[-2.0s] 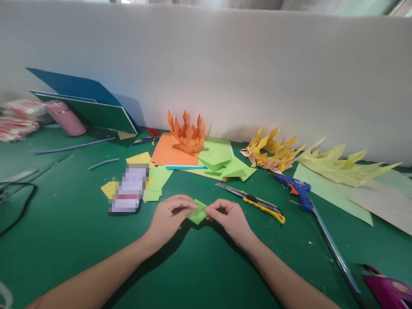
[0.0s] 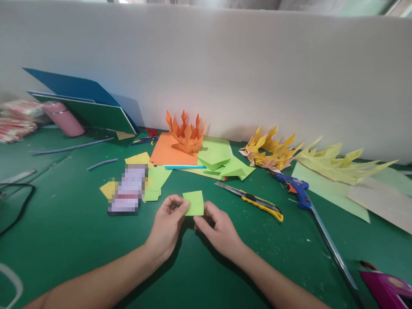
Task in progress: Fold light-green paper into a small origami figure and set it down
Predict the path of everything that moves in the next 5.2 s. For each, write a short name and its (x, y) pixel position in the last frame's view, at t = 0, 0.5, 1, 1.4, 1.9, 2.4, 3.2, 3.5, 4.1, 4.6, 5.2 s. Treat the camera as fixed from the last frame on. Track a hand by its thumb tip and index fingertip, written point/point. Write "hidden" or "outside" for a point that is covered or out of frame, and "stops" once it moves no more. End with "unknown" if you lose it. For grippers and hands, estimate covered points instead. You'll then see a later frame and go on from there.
left hand: (192, 201)/(181, 203) (195, 203)/(191, 201) (191, 203)/(193, 201) (191, 203)/(192, 201) (198, 212)/(198, 200) (197, 216)/(195, 193) (193, 209)/(188, 196) (189, 209)/(188, 196) (191, 208)/(193, 208) (187, 211)/(195, 214) (194, 210)/(194, 216)
right hand: (194, 217)/(200, 221) (203, 211)/(199, 226) (201, 209)/(205, 220) (199, 210)/(207, 222) (198, 213)/(208, 226) (201, 206)/(207, 213) (199, 210)/(202, 214) (200, 208)/(203, 214) (209, 206)/(209, 207) (203, 214)/(199, 218) (205, 208)/(201, 211)

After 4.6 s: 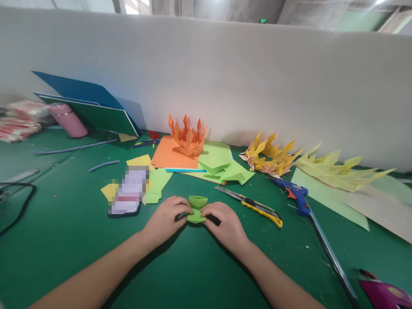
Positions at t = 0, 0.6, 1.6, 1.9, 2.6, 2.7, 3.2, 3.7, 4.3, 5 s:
left hand: (187, 214)/(195, 217) (195, 214)/(194, 220) (190, 211)/(190, 211) (192, 211)/(192, 215) (194, 214)/(191, 221) (194, 217)/(191, 222) (194, 221)/(196, 224) (192, 221)/(200, 220) stops
right hand: (203, 218)/(199, 222) (205, 212)/(201, 215) (206, 217)/(202, 219) (204, 220)/(198, 216) (203, 225)/(195, 215) (202, 224)/(195, 215) (203, 225)/(195, 215) (206, 222)/(200, 220) (208, 221)/(199, 219) (214, 218)/(206, 218)

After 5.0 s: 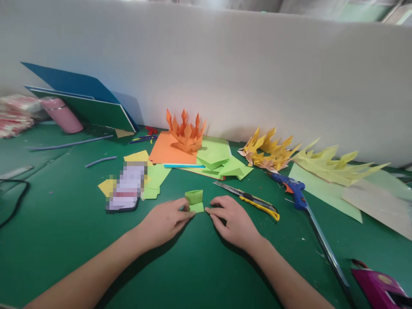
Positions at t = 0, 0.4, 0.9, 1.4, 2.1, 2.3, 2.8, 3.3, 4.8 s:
small folded light-green paper: (195, 201) (201, 210) (202, 207) (201, 210) (199, 213) stops
left hand: (187, 217)/(195, 217) (190, 222)/(198, 224) (197, 216)/(197, 218) (198, 215)/(200, 217) (196, 216)/(193, 210) (195, 215)/(194, 209) (196, 216)/(196, 211) (197, 216)/(196, 213) (195, 213)/(198, 212)
right hand: (212, 212)/(204, 213) (205, 208)/(201, 196) (205, 202)/(201, 198) (205, 202)/(201, 204) (200, 207)/(199, 209) (201, 205)/(198, 208) (201, 211)/(198, 210) (202, 211)/(198, 210) (202, 212)/(201, 213)

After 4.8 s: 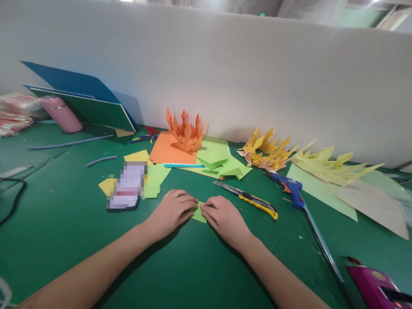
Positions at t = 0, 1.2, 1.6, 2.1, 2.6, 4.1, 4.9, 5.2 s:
small folded light-green paper: (199, 213) (200, 211) (193, 208) (198, 201) (203, 197) (206, 208) stops
left hand: (195, 212)/(198, 211) (191, 211)/(193, 205) (192, 216)/(195, 194) (188, 203)/(192, 192) (195, 197)/(192, 194) (202, 205)/(202, 195) stops
right hand: (202, 211)/(200, 212) (209, 209)/(206, 213) (200, 209)/(196, 201) (210, 200)/(204, 189) (213, 199)/(214, 188) (211, 201)/(210, 201) stops

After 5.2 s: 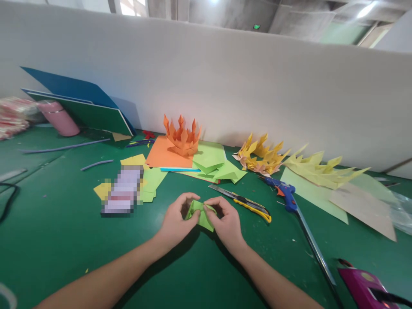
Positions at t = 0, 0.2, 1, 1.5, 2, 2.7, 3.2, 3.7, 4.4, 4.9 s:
small folded light-green paper: (202, 215) (202, 214) (200, 213) (201, 213) (196, 207) (193, 201) stops
left hand: (198, 212)/(199, 201) (199, 209)/(197, 201) (197, 210)/(191, 199) (196, 210)/(190, 200) (193, 203)/(185, 195) (196, 196)/(186, 197) (198, 199)/(191, 197) (199, 197)/(192, 195) (199, 202)/(192, 194) (199, 203)/(193, 195)
right hand: (205, 206)/(205, 208) (206, 208)/(204, 208) (203, 208)/(211, 199) (207, 209)/(215, 195) (203, 209)/(211, 195) (201, 209)/(205, 198) (203, 208)/(203, 204) (205, 207)/(201, 209) (202, 208)/(196, 211) (201, 209)/(195, 213)

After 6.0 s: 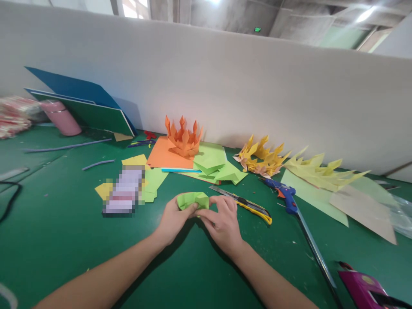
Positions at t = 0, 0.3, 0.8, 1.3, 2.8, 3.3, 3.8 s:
small folded light-green paper: (193, 201) (193, 201) (195, 203) (196, 205) (196, 209) (197, 212) (196, 215)
left hand: (201, 203)/(196, 197) (201, 204)/(196, 197) (201, 206)/(195, 197) (199, 207)/(195, 197) (199, 202)/(195, 195) (201, 209)/(196, 203) (199, 201)/(199, 207)
right hand: (200, 210)/(196, 214) (199, 212)/(195, 214) (203, 208)/(200, 210) (204, 209)/(204, 216) (205, 207)/(210, 215) (206, 204)/(209, 209) (205, 206)/(208, 211)

